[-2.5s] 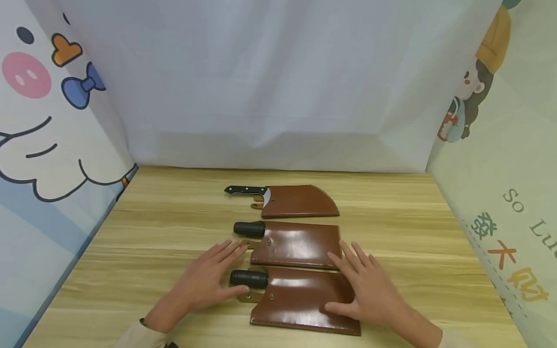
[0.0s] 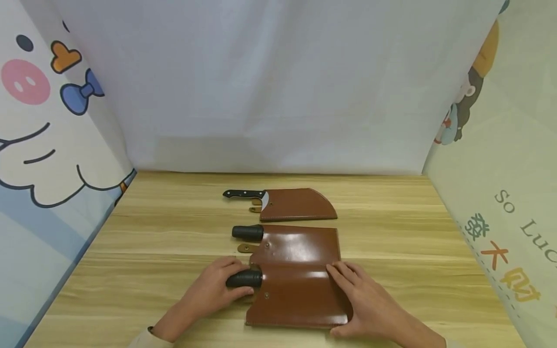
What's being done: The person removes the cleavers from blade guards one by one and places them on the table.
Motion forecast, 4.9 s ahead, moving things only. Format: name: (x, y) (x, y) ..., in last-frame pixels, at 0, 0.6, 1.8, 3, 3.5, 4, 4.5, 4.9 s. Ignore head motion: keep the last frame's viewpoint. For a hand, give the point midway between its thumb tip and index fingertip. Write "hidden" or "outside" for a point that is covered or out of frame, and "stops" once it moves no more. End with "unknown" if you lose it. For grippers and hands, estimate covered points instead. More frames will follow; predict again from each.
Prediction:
large black cleaver: (247, 279) (244, 271) (248, 273) (243, 274) (241, 274) (237, 275) (235, 276) (232, 277)
large brown leather blade guard: (301, 298) (297, 288) (307, 288) (323, 284) (329, 283) (333, 283) (338, 285) (343, 288)
left hand: (252, 274) (247, 267) (236, 263) (217, 258) (213, 257) (209, 257) (203, 258) (198, 259)
right hand: (321, 289) (320, 283) (329, 283) (344, 282) (348, 280) (351, 281) (356, 282) (361, 284)

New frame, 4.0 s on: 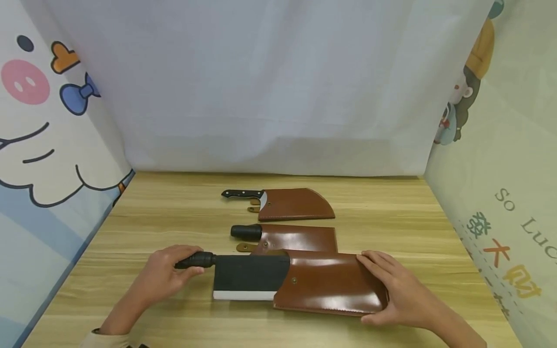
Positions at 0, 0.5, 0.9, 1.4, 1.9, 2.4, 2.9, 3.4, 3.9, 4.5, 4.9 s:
large black cleaver: (234, 274) (232, 276) (228, 276) (222, 280) (218, 288) (218, 294) (219, 295) (218, 296) (218, 295) (222, 302) (222, 302)
large brown leather blade guard: (332, 282) (337, 283) (342, 286) (348, 290) (352, 297) (352, 305) (352, 306) (352, 308) stops
left hand: (207, 256) (201, 257) (195, 258) (188, 262) (184, 269) (186, 274) (187, 275) (189, 278) (190, 277) (216, 244) (237, 230)
right hand: (350, 280) (355, 281) (359, 283) (367, 287) (370, 293) (369, 298) (369, 300) (369, 303) (367, 299) (354, 266) (336, 246)

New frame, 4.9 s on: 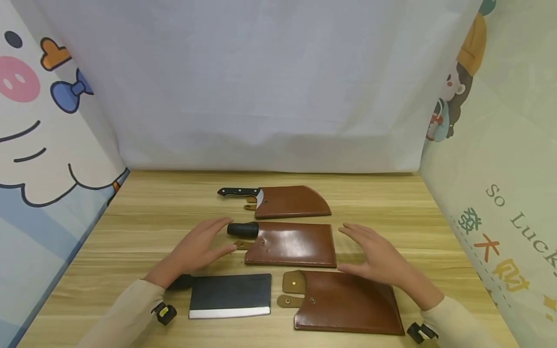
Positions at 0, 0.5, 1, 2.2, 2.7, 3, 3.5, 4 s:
rectangular brown leather blade guard: (292, 245) (291, 244) (291, 245) (290, 245) (301, 251) stops
left hand: (234, 228) (248, 226) (249, 227) (247, 225) (251, 232) (252, 233) (250, 236) (251, 238)
right hand: (332, 243) (315, 241) (312, 241) (308, 241) (318, 243) (323, 242) stops

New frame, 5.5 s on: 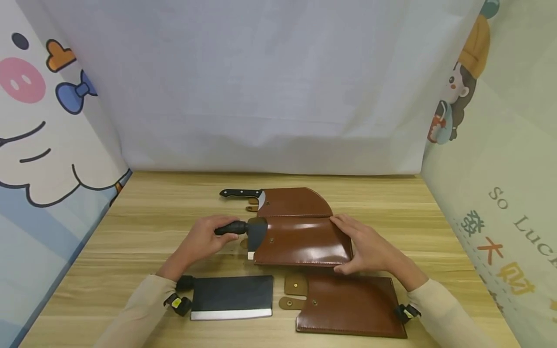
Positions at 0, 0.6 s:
black cleaver: (248, 230) (258, 237)
rectangular brown leather blade guard: (303, 241) (316, 244)
right hand: (326, 238) (338, 241)

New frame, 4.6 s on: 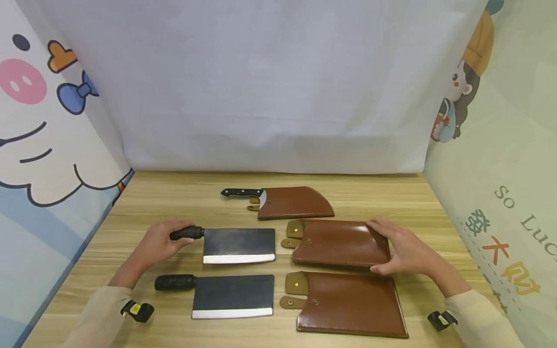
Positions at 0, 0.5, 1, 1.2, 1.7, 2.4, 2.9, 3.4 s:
left hand: (197, 228) (196, 230) (197, 234) (197, 235) (201, 216) (229, 188) (235, 189) (237, 191)
right hand: (359, 240) (356, 238) (355, 241) (355, 242) (357, 230) (324, 201) (314, 201) (309, 202)

